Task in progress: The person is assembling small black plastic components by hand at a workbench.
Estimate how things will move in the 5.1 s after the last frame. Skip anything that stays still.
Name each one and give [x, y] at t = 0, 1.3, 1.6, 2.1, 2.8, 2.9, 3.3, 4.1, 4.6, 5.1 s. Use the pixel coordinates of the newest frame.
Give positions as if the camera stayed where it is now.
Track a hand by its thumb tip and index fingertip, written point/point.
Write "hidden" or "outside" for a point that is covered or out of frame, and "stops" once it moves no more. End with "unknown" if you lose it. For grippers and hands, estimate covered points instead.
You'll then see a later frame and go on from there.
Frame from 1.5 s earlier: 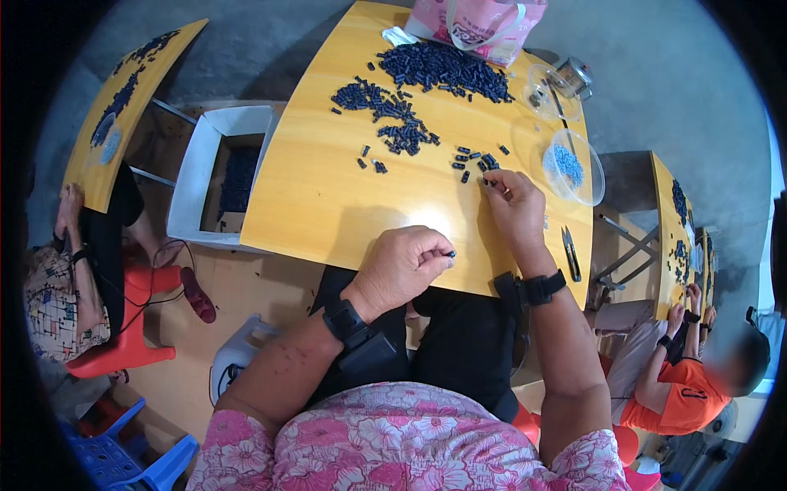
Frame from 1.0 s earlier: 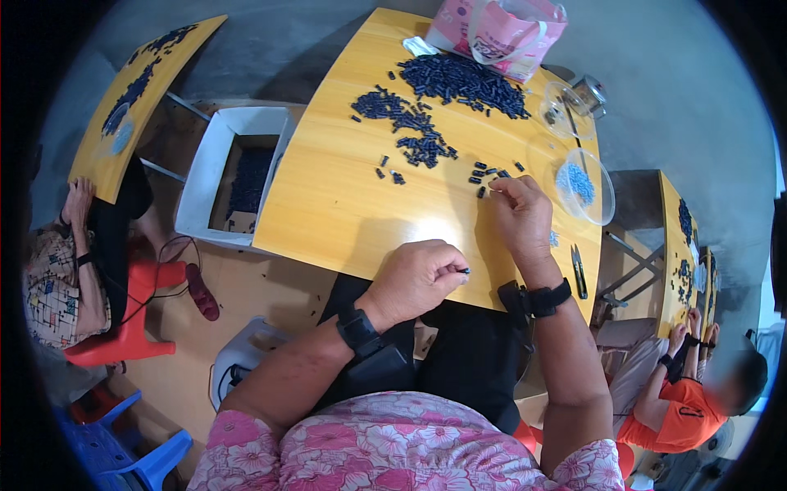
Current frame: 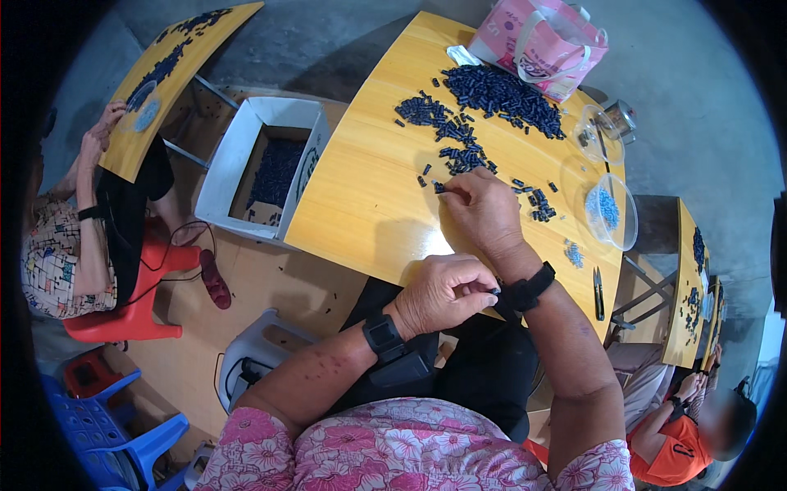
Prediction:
small black plastic shell with blue insert: [494, 291] [487, 263] [487, 264] [486, 270] [489, 269] [489, 268] [488, 265] [481, 259] [490, 262] [491, 265]
small black plastic shell: [440, 188] [494, 231] [501, 263] [498, 262] [509, 264] [512, 267] [521, 263] [504, 275] [513, 264] [506, 267]
left hand: [489, 298]/[490, 289] [482, 270]/[483, 263] [485, 273]/[485, 265] [483, 278]/[485, 269] [481, 275]/[483, 270] [481, 275]/[483, 270] [484, 272]/[483, 267] stops
right hand: [452, 195]/[453, 190] [501, 233]/[501, 229] [505, 267]/[504, 258] [497, 264]/[494, 254] [507, 260]/[502, 255] [511, 262]/[504, 257] [519, 261]/[513, 254] [506, 276]/[502, 265] [516, 261]/[509, 259] [510, 263]/[505, 260]

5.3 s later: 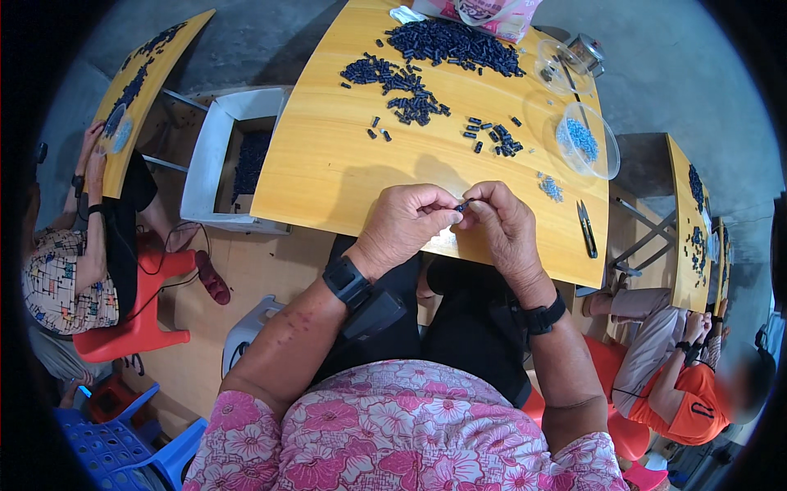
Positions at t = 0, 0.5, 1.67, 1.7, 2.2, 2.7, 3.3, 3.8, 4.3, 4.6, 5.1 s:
small black plastic shell with blue insert: [459, 209] [459, 210] [455, 209] [456, 207] [461, 229] hidden hidden hidden hidden hidden [463, 236]
small black plastic shell: [466, 204] [465, 205] [458, 208] [459, 207] [461, 229] hidden hidden hidden hidden hidden [463, 236]
left hand: [451, 216]/[454, 209] [453, 218]/[454, 211] [453, 213]/[452, 212] [452, 213]/[451, 212] [456, 234]/[457, 226] [454, 238]/[451, 226] [454, 247]/[451, 230] [457, 250]/[455, 232] [457, 249]/[455, 239] [457, 246]/[455, 236] [461, 245]/[460, 242]
right hand: [476, 203]/[469, 201] [473, 203]/[468, 203] [469, 214]/[460, 202] [470, 214]/[459, 202] [480, 193]/[470, 182] [433, 187]/[425, 167] [410, 210]/[411, 185] [406, 226]/[410, 191] [401, 248]/[409, 193] [402, 246]/[409, 193] [478, 237]/[468, 216]

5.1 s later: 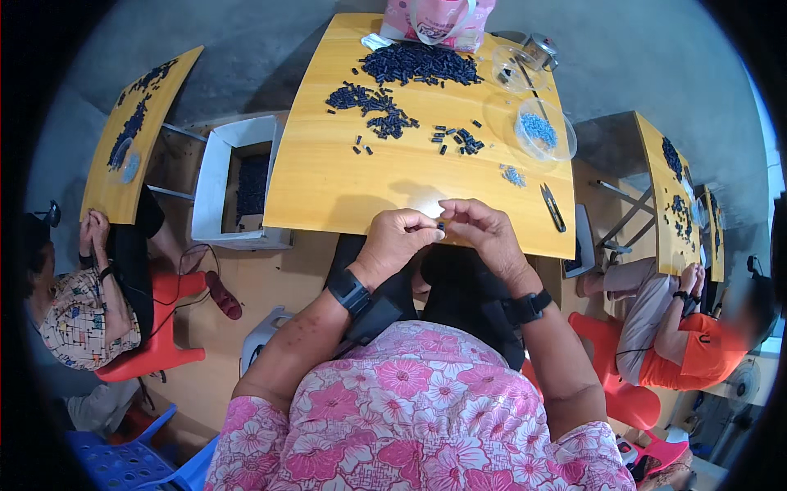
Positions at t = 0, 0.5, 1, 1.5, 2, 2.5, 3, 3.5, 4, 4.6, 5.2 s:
small black plastic shell with blue insert: [440, 226] [453, 245] [478, 259] hidden hidden hidden hidden [465, 254] [462, 251] stops
small black plastic shell: [440, 226] [453, 245] [478, 259] hidden hidden hidden hidden [465, 254] [462, 251] stops
left hand: [439, 233]/[438, 232] [449, 254]/[449, 256] [468, 269]/[471, 270] [450, 232]/[457, 234] [409, 227]/[415, 226] [407, 232]/[414, 232] [405, 236]/[411, 234] [458, 263]/[464, 252] [458, 256]/[462, 256] [452, 246]/[460, 253] [452, 247]/[459, 252]
right hand: [452, 226]/[443, 209] [452, 263]/[454, 239] [477, 254]/[472, 255] [465, 234]/[456, 226] [437, 296]/[431, 285] [427, 293]/[430, 293] [432, 291]/[431, 292] [470, 259]/[471, 243] [465, 259]/[461, 243] [460, 262]/[463, 240] [456, 261]/[459, 241]

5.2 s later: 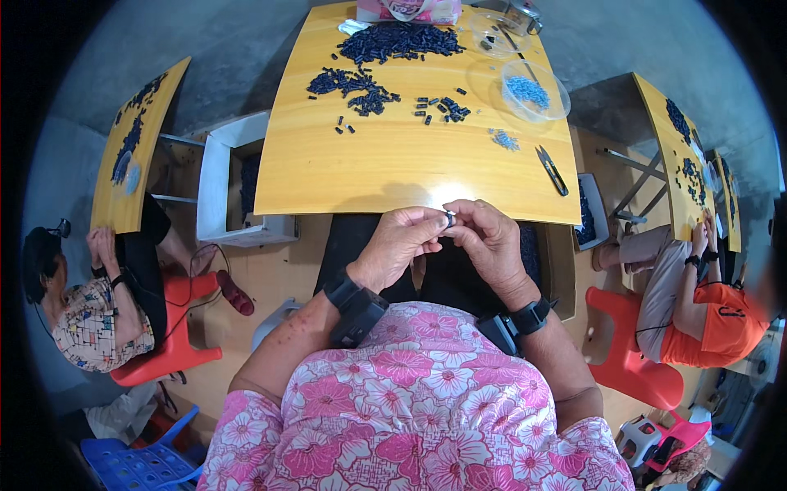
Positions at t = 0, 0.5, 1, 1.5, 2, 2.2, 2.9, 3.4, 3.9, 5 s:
small black plastic shell with blue insert: [449, 220] [451, 222] [545, 223] [485, 241] [480, 238] [479, 241] [562, 243] hidden hidden hidden
small black plastic shell: [449, 220] [451, 222] [545, 223] [485, 241] [480, 238] [479, 241] [562, 243] hidden hidden hidden
small black plastic shell: [428, 119] [428, 119] [428, 119] [428, 119] [428, 119] [428, 119] [428, 119] [428, 119] [427, 120] [430, 145]
left hand: [442, 216]/[451, 222] [443, 218]/[454, 225] [447, 226]/[456, 219] [484, 266]/[492, 220] [484, 262]/[488, 217] [486, 262]/[488, 218] [436, 219]/[439, 172] [399, 183]/[407, 168] [405, 186]/[410, 176] [407, 186]/[413, 176]
right hand: [448, 230]/[450, 209] [450, 233]/[452, 213] [543, 233]/[546, 215] [486, 252]/[488, 226] [482, 248]/[481, 224] [481, 251]/[480, 227] [561, 253]/[564, 238] [518, 201]/[518, 195] [444, 127]/[438, 122] [438, 152]/[438, 149]

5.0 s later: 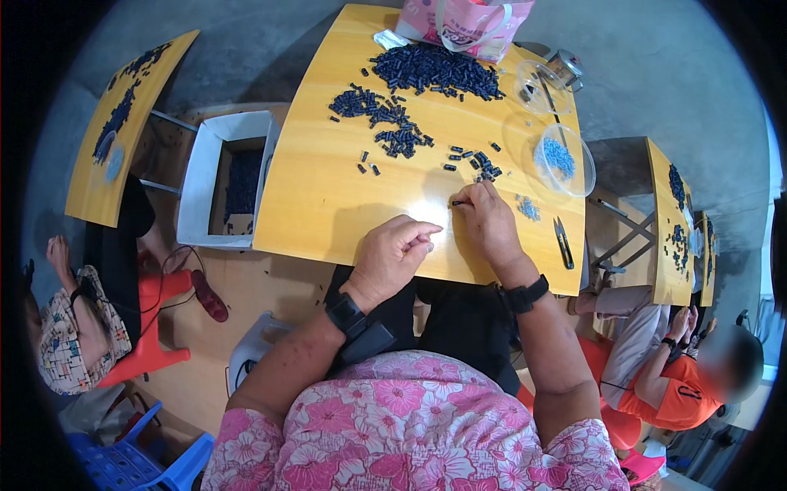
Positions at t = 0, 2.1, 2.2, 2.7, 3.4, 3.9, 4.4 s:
small black plastic shell: [457, 203] [435, 242] stops
left hand: [426, 243]/[434, 232] [430, 248]/[426, 245] stops
right hand: [460, 207]/[460, 203] [479, 200]/[477, 194] [486, 190]/[486, 186] stops

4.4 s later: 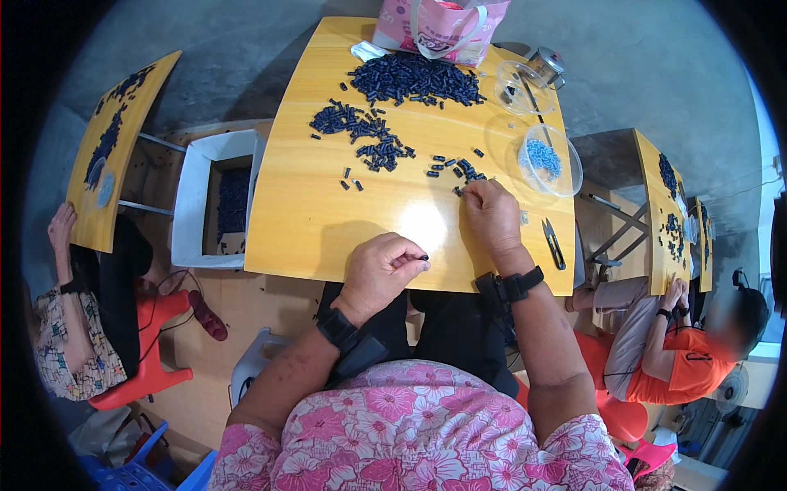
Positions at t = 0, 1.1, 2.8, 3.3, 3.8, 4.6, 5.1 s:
right hand: [470, 194]/[471, 191] [439, 254]/[438, 243] [443, 261]/[433, 249] [462, 181]/[461, 172] [414, 174]/[413, 165] [411, 175]/[409, 168] [410, 180]/[408, 177]

